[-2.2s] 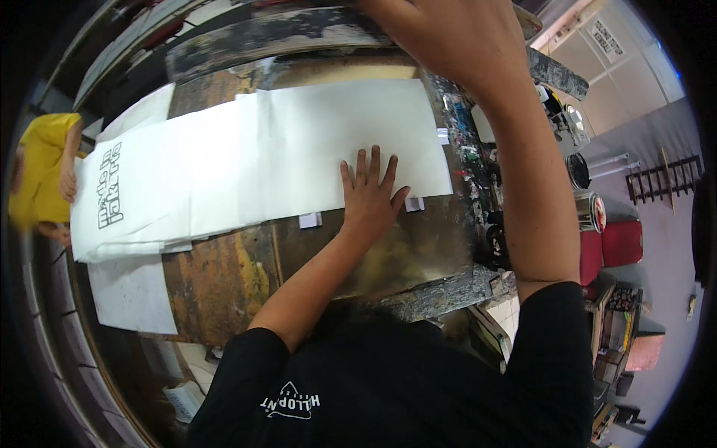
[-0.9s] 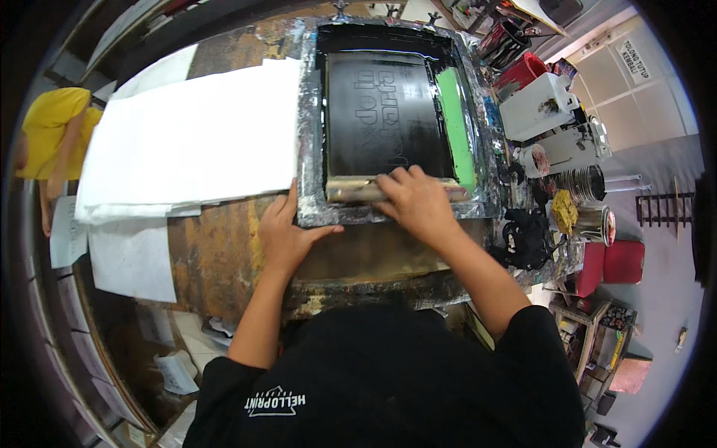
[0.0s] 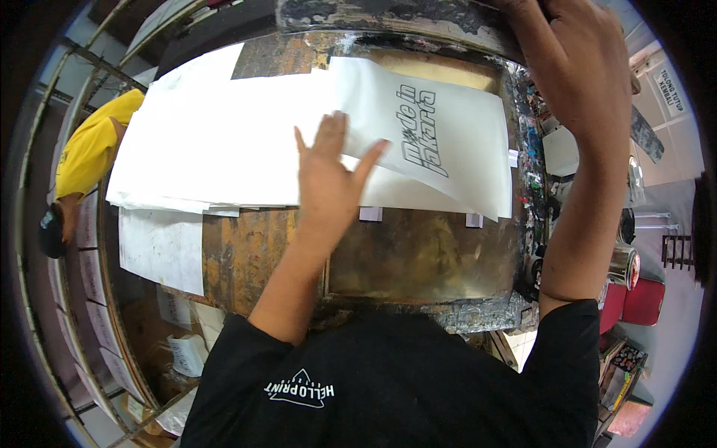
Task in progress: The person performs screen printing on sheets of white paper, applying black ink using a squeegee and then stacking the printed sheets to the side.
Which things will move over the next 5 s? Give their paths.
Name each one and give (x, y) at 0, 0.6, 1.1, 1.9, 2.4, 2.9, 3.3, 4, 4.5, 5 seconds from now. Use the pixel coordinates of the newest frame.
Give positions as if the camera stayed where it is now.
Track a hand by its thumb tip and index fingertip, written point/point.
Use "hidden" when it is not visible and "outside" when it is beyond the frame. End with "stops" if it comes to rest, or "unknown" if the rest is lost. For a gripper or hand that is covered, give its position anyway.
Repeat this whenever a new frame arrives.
ink-stained screen printing frame: (414, 20) (477, 66) (474, 25) (449, 121) (438, 146) (436, 149) (459, 149) (454, 28) (480, 60) (480, 45)
wooden squeegee: (449, 139) (459, 15) (465, 54) (468, 106) (434, 165) (431, 77) (457, 211) (465, 123) (458, 13) (462, 16)
white paper sheet: (417, 134) (223, 147) (223, 147) (223, 147) (223, 147) (223, 147) hidden hidden hidden hidden
white paper sheet: (409, 196) (419, 148) (422, 149) (428, 191) hidden hidden hidden (435, 129) (243, 119) (243, 119)
white paper sheet: hidden hidden hidden hidden hidden hidden hidden (434, 196) (429, 151) (428, 142)
left hand: (376, 156)/(332, 125) (414, 192)/(418, 157) (450, 189)/(448, 165) (387, 183)/(352, 119) (369, 253)/(333, 196) (368, 256)/(330, 198) (372, 226)/(328, 176) (368, 162)/(343, 132) (445, 199)/(444, 163) (455, 190)/(452, 164)
right hand: outside/(498, 21) (459, 4)/(509, 42) outside/(526, 29) (440, 117)/(474, 90) (420, 175)/(420, 151) (411, 81)/(420, 70) (435, 214)/(454, 189) outside/(521, 10) outside/(521, 35) outside/(527, 51)

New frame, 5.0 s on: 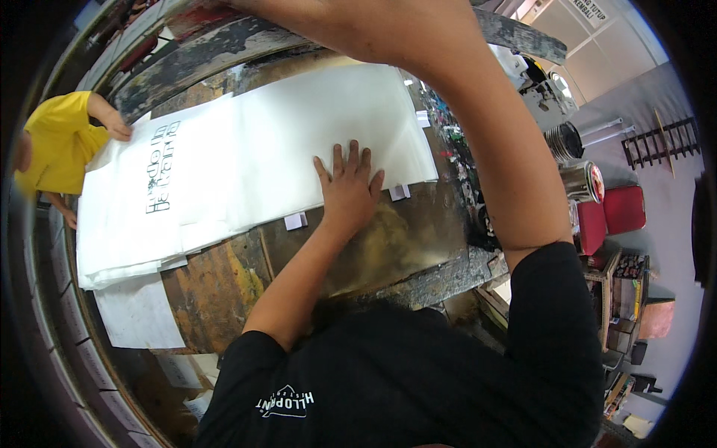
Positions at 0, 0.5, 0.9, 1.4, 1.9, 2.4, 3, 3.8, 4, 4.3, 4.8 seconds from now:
ink-stained screen printing frame: (263, 39) (259, 29) (275, 65) (282, 59) (343, 134) (343, 139) (311, 114) (279, 65) (292, 60) (298, 73) (273, 39)
wooden squeegee: (250, 22) (250, 24) (249, 26) (329, 152) (356, 195) (320, 69) (334, 91) (279, 28) (300, 13) (316, 26) (248, 11)
white paper sheet: (330, 137) (335, 138) (336, 142) (332, 145) (332, 145) (332, 145) (332, 145) (179, 193) (145, 214) stops
white paper sheet: hidden hidden hidden hidden hidden hidden hidden (320, 151) (323, 151) (325, 150) (329, 139)
left hand: (374, 172)/(364, 148) (372, 157)/(362, 146) (402, 218)/(373, 164) (339, 181)/(279, 132) (316, 254)/(261, 216) (315, 260)/(257, 218) (293, 206)/(218, 167) (225, 196)/(202, 174) (379, 181)/(361, 148) (368, 165)/(356, 146) (403, 206)/(375, 156)
right hand: outside/(327, 14) outside/(327, 1) (220, 13)/(321, 21) (258, 18)/(323, 7) (344, 210)/(334, 187) (298, 80)/(307, 67) (301, 111)/(326, 75) (251, 17)/(329, 12) (250, 15)/(326, 12) (254, 25)/(331, 22) outside

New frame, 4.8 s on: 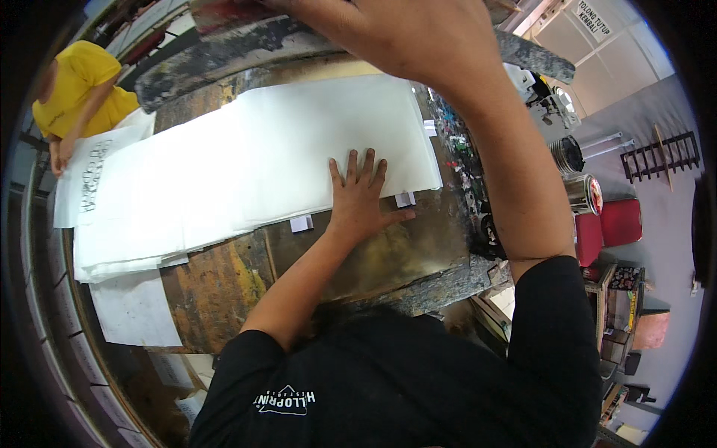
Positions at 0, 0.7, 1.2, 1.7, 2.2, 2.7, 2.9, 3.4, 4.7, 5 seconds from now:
ink-stained screen printing frame: (303, 39) (343, 120) (349, 140) (350, 141) (317, 110) (273, 57) (309, 77) (326, 71) (313, 116) (349, 140)
wooden squeegee: (280, 9) (362, 136) (349, 142) (335, 92) (353, 100) outside (330, 24) (346, 25) (339, 93) (366, 213)
white paper sheet: (338, 143) (326, 208) (326, 208) (326, 208) (326, 208) (311, 135) (256, 172) (158, 213) (158, 213) hidden
white paper sheet: hidden hidden hidden hidden hidden hidden (375, 155) (339, 149) (331, 187) (331, 177)
left hand: (407, 213)/(381, 163) (302, 213)/(246, 160) (319, 262)/(266, 218) (318, 261)/(263, 217) (315, 214)/(224, 168) (297, 184)/(254, 160) (210, 202)/(179, 185) (386, 183)/(370, 155) (298, 197)/(263, 152) (319, 253)/(260, 207)
right hand: outside/(352, 1) (330, 160)/(347, 116) (333, 156)/(331, 137) (315, 105)/(327, 92) (331, 125)/(354, 92) outside/(351, 12) (273, 31)/(354, 29) (277, 28)/(360, 26) (316, 111)/(348, 78) (357, 227)/(348, 202)

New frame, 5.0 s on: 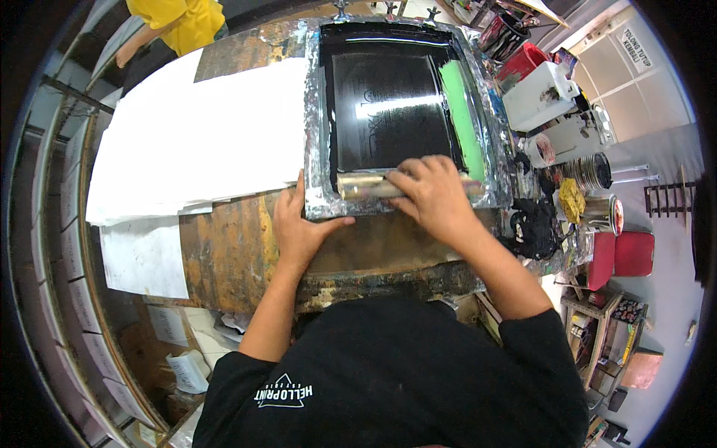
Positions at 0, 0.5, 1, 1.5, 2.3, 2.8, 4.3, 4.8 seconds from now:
ink-stained screen printing frame: (398, 114) (395, 45) (408, 24) (398, 81) (396, 121) (403, 110) (396, 18) (395, 84)
wooden squeegee: (407, 186) (429, 10) outside (438, 87) (387, 56) (428, 150) outside (429, 77)
white paper sheet: (382, 142) (378, 135) (392, 126) (382, 164) stops
white paper sheet: hidden hidden hidden hidden hidden hidden (386, 125) (391, 167)
left hand: (351, 220)/(298, 166) (331, 77)/(321, 70) (354, 58)/(349, 43) (333, 160)/(268, 103) (346, 232)/(299, 180) (343, 191)/(279, 144) (413, 175)/(415, 149) (341, 152)/(289, 105)
right hand: (394, 199)/(390, 172) (402, 2)/(438, 9) outside (390, 96)/(410, 47) (361, 64)/(369, 55) (400, 165)/(411, 135) outside (400, 88)/(418, 50)

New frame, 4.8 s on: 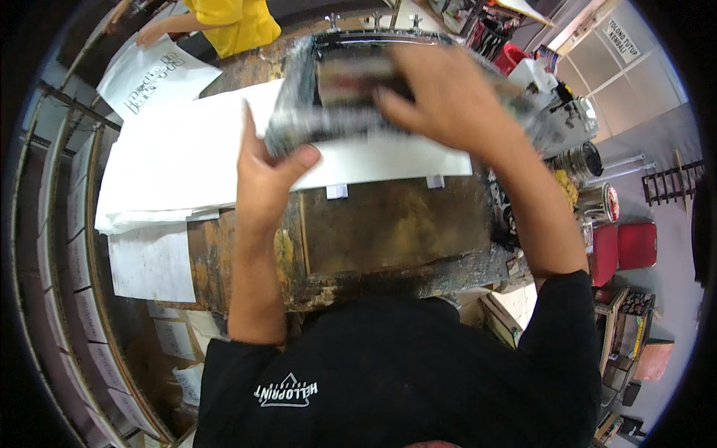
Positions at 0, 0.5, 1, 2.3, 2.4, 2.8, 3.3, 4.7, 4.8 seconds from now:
ink-stained screen printing frame: (381, 90) (389, 126) (390, 125) (361, 41) (373, 42) (379, 33) (373, 25) (390, 119) (389, 120)
wooden squeegee: (409, 81) (377, 60) (394, 157) (393, 6) (397, 10) (401, 2) (365, 2) (404, 191) (402, 192)
white paper sheet: (381, 162) hidden hidden (342, 124) (299, 130) (217, 147) (217, 147) hidden hidden
white paper sheet: hidden hidden hidden hidden (423, 126) (377, 126) (383, 125) hidden hidden
left hand: (336, 152)/(288, 114) (343, 233)/(302, 188) (343, 228)/(303, 182) (270, 152)/(248, 132) (226, 168)/(207, 151) (417, 169)/(411, 141) (415, 157)/(410, 138) (350, 220)/(302, 176) (349, 225)/(305, 183)
right hand: (384, 92)/(398, 57) (361, 66)/(356, 54) (374, 170)/(373, 150) outside/(405, 11) (364, 3)/(409, 18) outside/(407, 12) outside/(410, 10) (384, 203)/(383, 181) (383, 206)/(381, 184)

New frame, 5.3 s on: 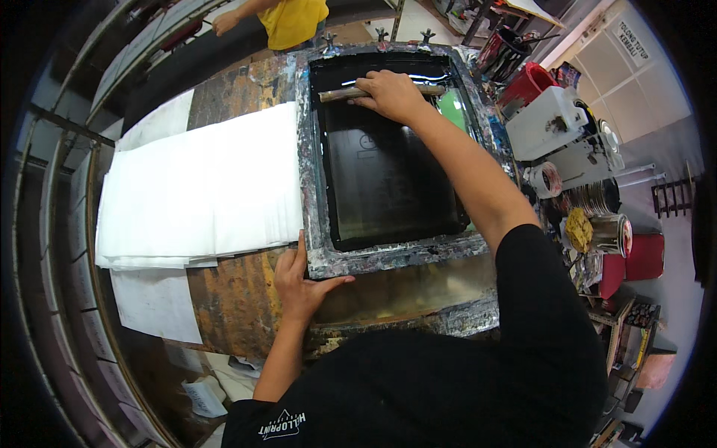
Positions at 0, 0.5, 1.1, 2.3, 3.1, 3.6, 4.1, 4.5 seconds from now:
ink-stained screen printing frame: (398, 159) (403, 162) (339, 54) (387, 80) (381, 120) (395, 159) (393, 159) (404, 164)
wooden squeegee: (381, 93) (435, 197) hidden (366, 34) (422, 102) (384, 81) (402, 197) (412, 231)
white paper sheet: hidden (366, 250) (375, 167) (207, 181) hidden hidden hidden hidden
white paper sheet: hidden hidden hidden (385, 158) (386, 206) hidden hidden hidden
left hand: (349, 280)/(299, 230) (337, 247)/(270, 195) (372, 201)/(326, 163) (424, 202)/(417, 178) (345, 204)/(292, 157) (352, 276)/(301, 229) (350, 276)/(302, 229) (353, 268)/(301, 220)
right hand: (354, 105)/(365, 94) (400, 212)/(415, 185) outside/(440, 32) (336, 11)/(428, 40) (399, 114)/(413, 79) (369, 90)/(362, 74) (385, 213)/(381, 191) (385, 243)/(392, 220)

